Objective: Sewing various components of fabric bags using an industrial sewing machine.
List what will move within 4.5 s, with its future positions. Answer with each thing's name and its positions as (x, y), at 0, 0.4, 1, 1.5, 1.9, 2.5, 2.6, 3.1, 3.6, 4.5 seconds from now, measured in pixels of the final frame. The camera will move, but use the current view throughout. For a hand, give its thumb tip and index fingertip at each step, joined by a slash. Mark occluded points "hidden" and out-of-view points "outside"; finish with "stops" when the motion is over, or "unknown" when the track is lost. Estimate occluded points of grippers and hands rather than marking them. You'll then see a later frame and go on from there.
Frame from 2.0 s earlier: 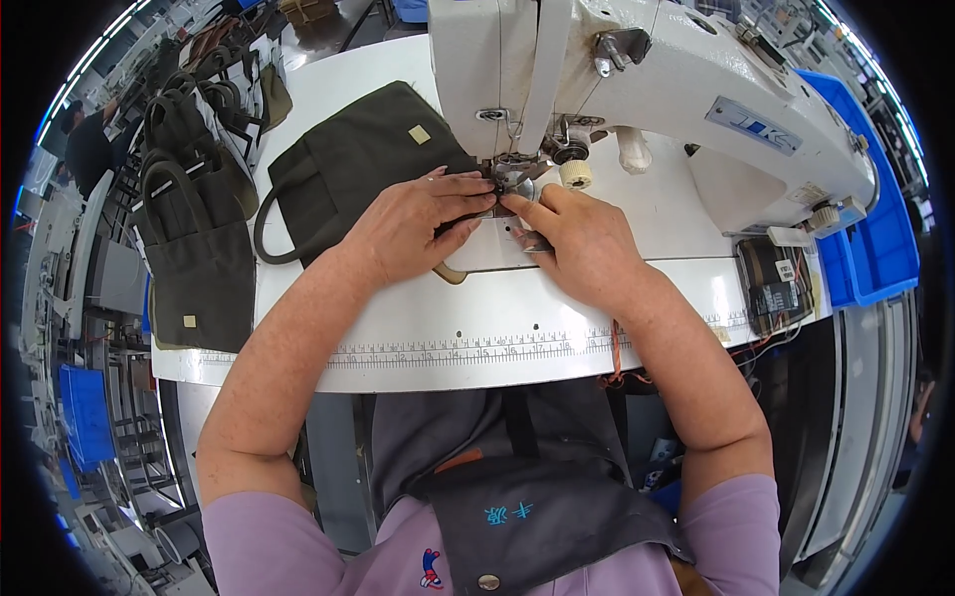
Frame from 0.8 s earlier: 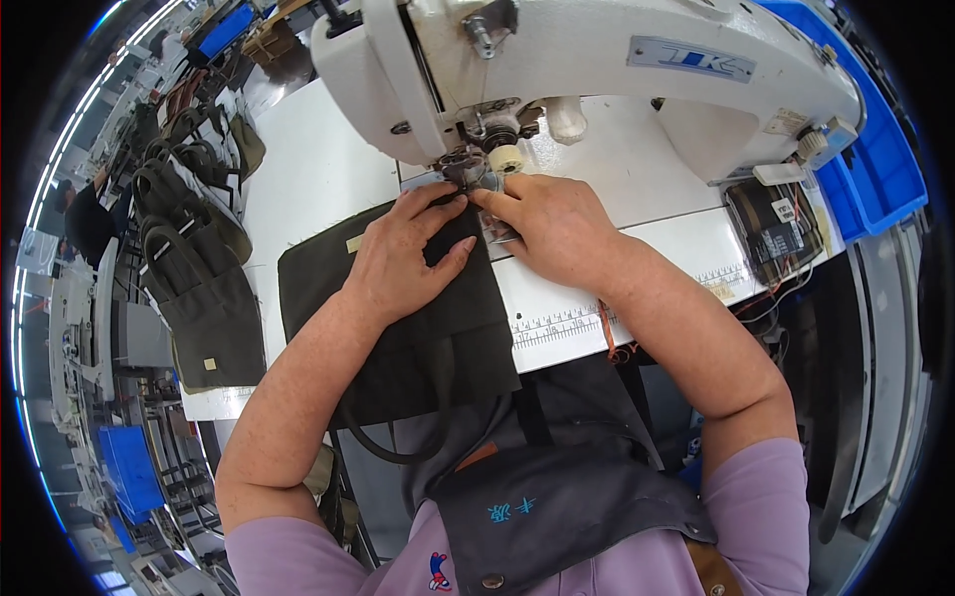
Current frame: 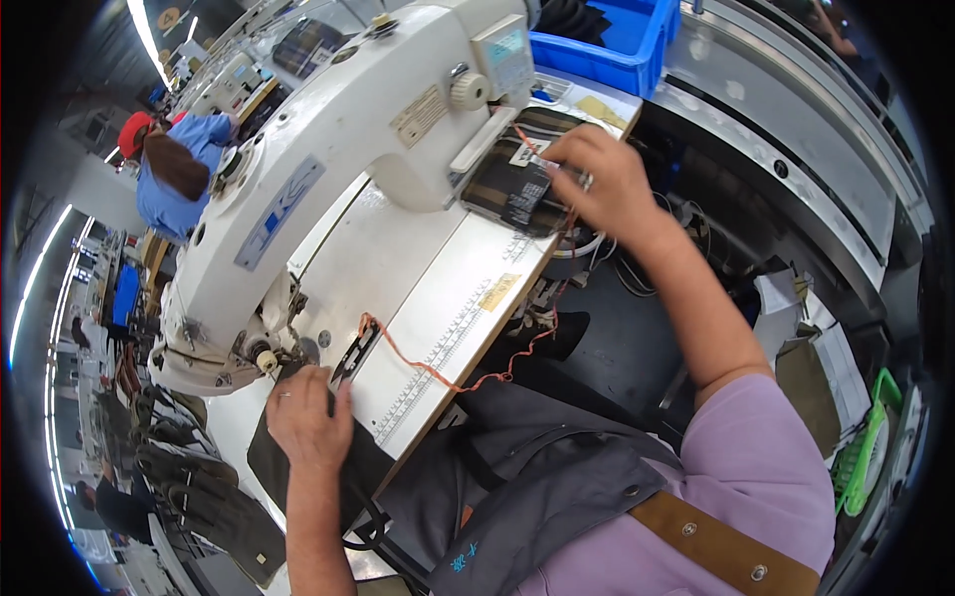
plaid pouch with tags: (525, 173) (531, 171) (506, 235) (489, 261) (486, 265) (485, 272) (478, 273) (467, 272) stops
left hand: (346, 384)/(328, 371) (541, 242)/(517, 230) (451, 286)/(437, 271) (443, 320)/(439, 277) (448, 313)/(440, 280) (439, 268)/(431, 260) (434, 265)/(426, 259) (423, 252)/(417, 251) (425, 258)/(418, 257) (428, 262)/(422, 258)
right hand: (549, 179)/(544, 165) (569, 150)/(562, 133) (577, 206)/(561, 170) (564, 236)/(545, 193) (541, 254)/(521, 228) (505, 222)/(502, 216) (499, 217)/(499, 212) (489, 213)/(489, 207) stops

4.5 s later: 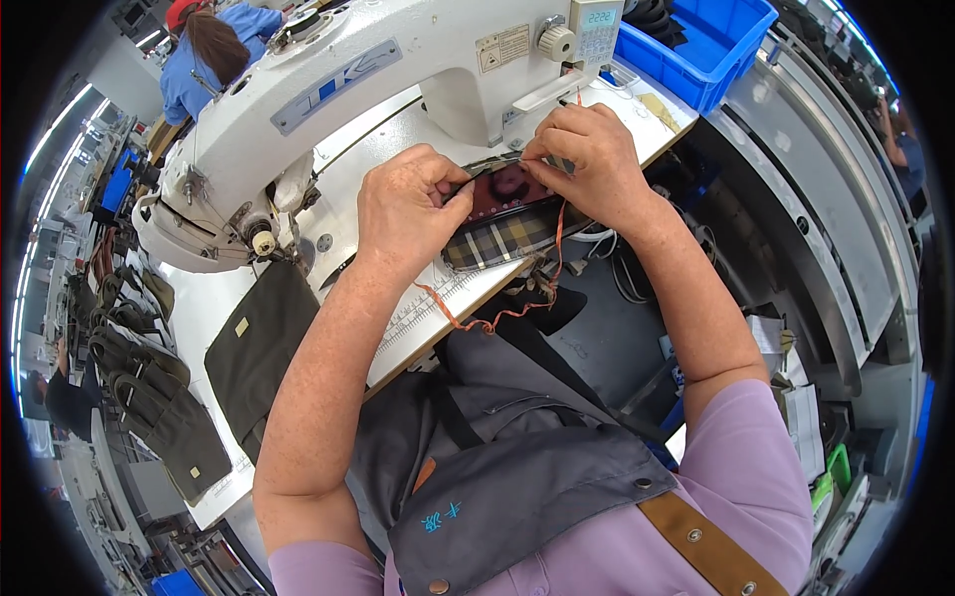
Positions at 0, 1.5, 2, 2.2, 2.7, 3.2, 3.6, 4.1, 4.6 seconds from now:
black thread snips on orange cord: (334, 273) (334, 273) (334, 273) (334, 273) (334, 273) (334, 273) (334, 273) (334, 273) (356, 269)
plaid pouch with tags: (500, 215) (493, 213) (518, 200) (555, 176) (585, 130) stops
left hand: (461, 190)/(457, 184) (439, 240)/(430, 205) (417, 274)/(409, 248) (397, 290)/(390, 268) (385, 300)/(382, 284) (385, 301)/(380, 292) (308, 327)/(303, 320) (285, 342)/(276, 334) (348, 367)/(332, 328)
right hand: (531, 164)/(539, 158) (529, 157)/(539, 154) (555, 141)/(560, 137) (588, 128)/(595, 123) (611, 85)/(617, 83) (612, 99)/(614, 91) (640, 144)/(651, 127) (656, 146)/(663, 130) (383, 272)/(361, 255)

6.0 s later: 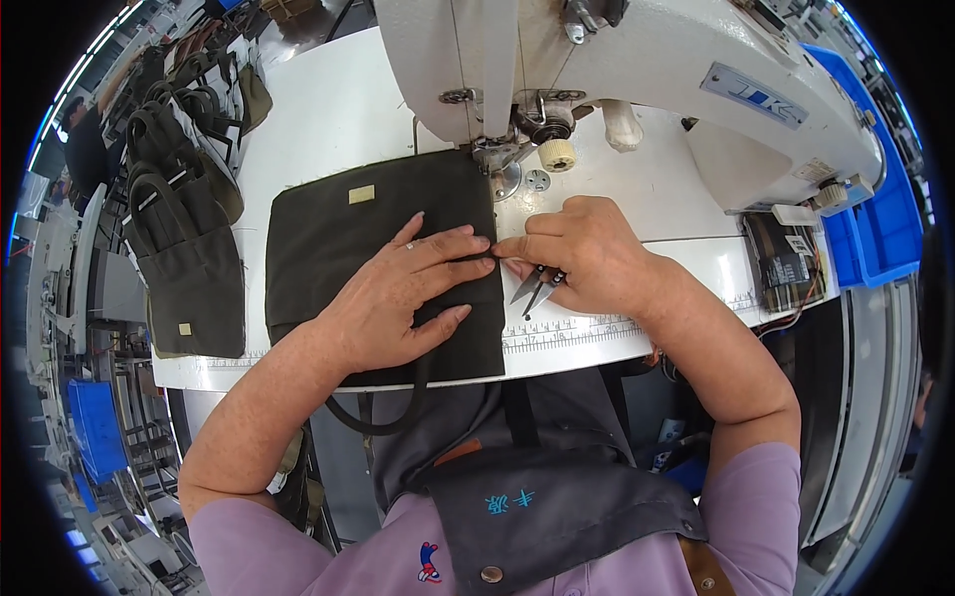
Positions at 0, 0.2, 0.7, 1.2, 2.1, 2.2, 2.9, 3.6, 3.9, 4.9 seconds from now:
dark olive fabric bag panel with handle: (385, 268) (382, 251) (381, 218) (380, 219) (372, 187) (371, 180) (367, 214) (372, 314) (344, 316) (179, 452)
black thread snips on orange cord: (543, 280) (534, 260) (527, 237) (534, 270) (532, 243) (533, 242) (551, 209) (548, 210) (550, 209) (584, 192)
left hand: (450, 310)/(488, 267) (447, 288)/(485, 248) (450, 237)/(480, 199) (454, 241)/(477, 219) (466, 223)/(474, 188) (465, 206)/(471, 175) (452, 271)/(465, 225) (344, 435)/(307, 423) (277, 449)/(238, 412) (98, 467)/(118, 474)
right hand: (534, 274)/(509, 255) (529, 255)/(508, 234) (539, 233)/(505, 191) (527, 268)/(500, 245) (518, 240)/(504, 198) (518, 238)/(507, 196) (551, 211)/(531, 191) (546, 215)/(524, 195) (550, 214)/(524, 196) (583, 201)/(548, 181)

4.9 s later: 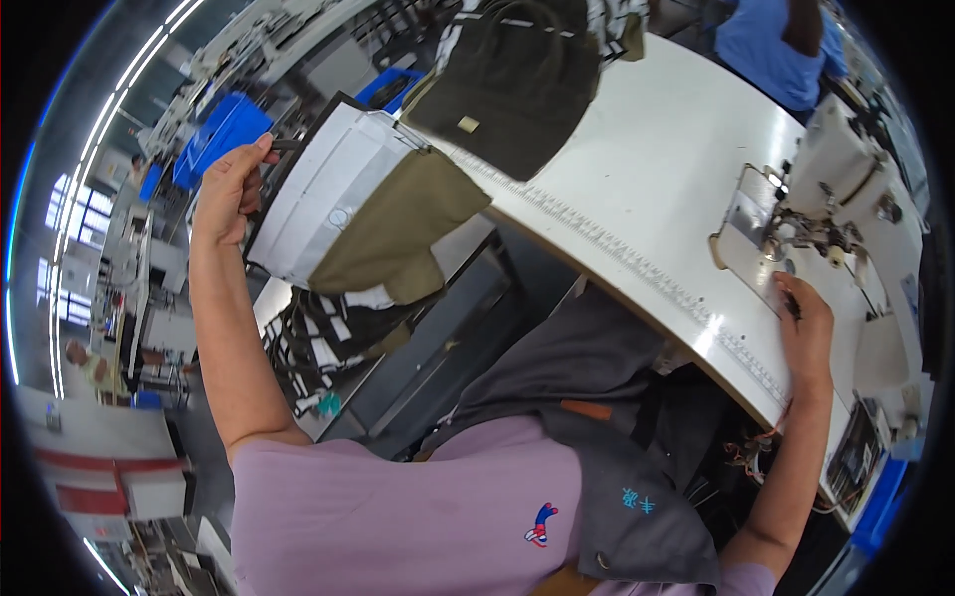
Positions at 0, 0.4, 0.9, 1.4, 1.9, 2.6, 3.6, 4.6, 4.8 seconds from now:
dark olive fabric bag panel with handle: (351, 201) (332, 235) (385, 266) (384, 245) (402, 270) (402, 270) (402, 270) hidden hidden
dark olive fabric bag panel with handle: (507, 92) (507, 92) (507, 92) (507, 92) (507, 92) (508, 119) (491, 133) (643, 234) (631, 247)
black thread snips on orange cord: (791, 304) (797, 303) (805, 307) (807, 309) (799, 310) (793, 311) (809, 315) (833, 344) (826, 334)
left hand: (261, 135)/(268, 161) (280, 187)/(287, 203) (390, 213)/(366, 223) (347, 269)/(336, 261) (371, 174)/(369, 170) (543, 90)/(531, 46) (496, 114)/(497, 68) (735, 242)/(746, 186) (722, 267)/(733, 223)
right hand: (788, 308)/(781, 277) (789, 297)/(784, 278) (795, 296)/(790, 279) (795, 294)/(791, 279) (792, 297)/(789, 280) (786, 315)/(783, 285) (801, 300)/(811, 285) (823, 339)/(837, 318) (824, 341)/(829, 319)

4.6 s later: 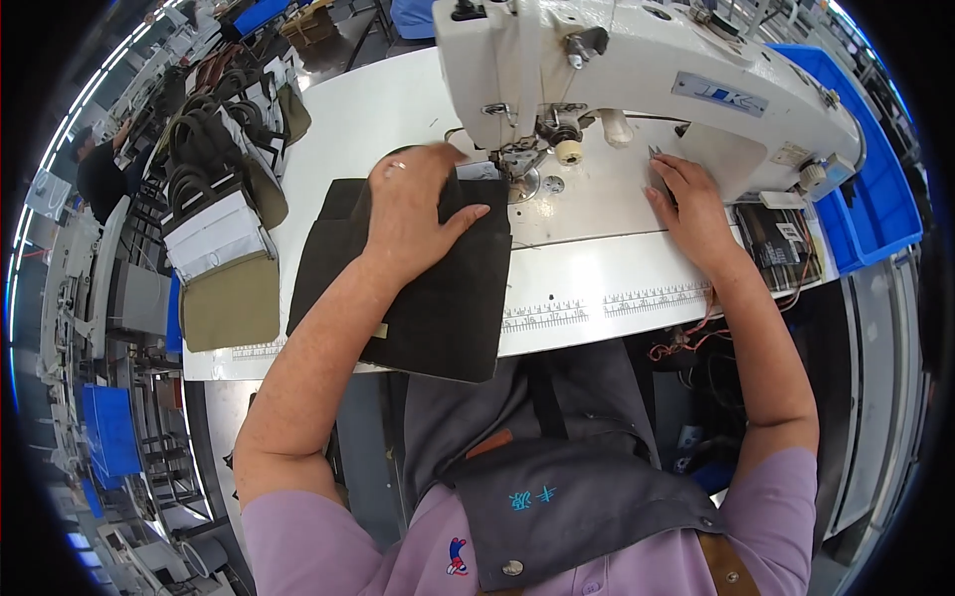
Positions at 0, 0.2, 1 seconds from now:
dark olive fabric bag panel with handle: (406, 280) (406, 299) (411, 303)
black thread snips on orange cord: (667, 186) (653, 185) (541, 219)
left hand: (486, 210)/(460, 151) (496, 239)/(479, 188) (501, 270)/(488, 247)
right hand: (654, 192)/(652, 163) (656, 192)/(646, 170) (546, 225)/(546, 205)

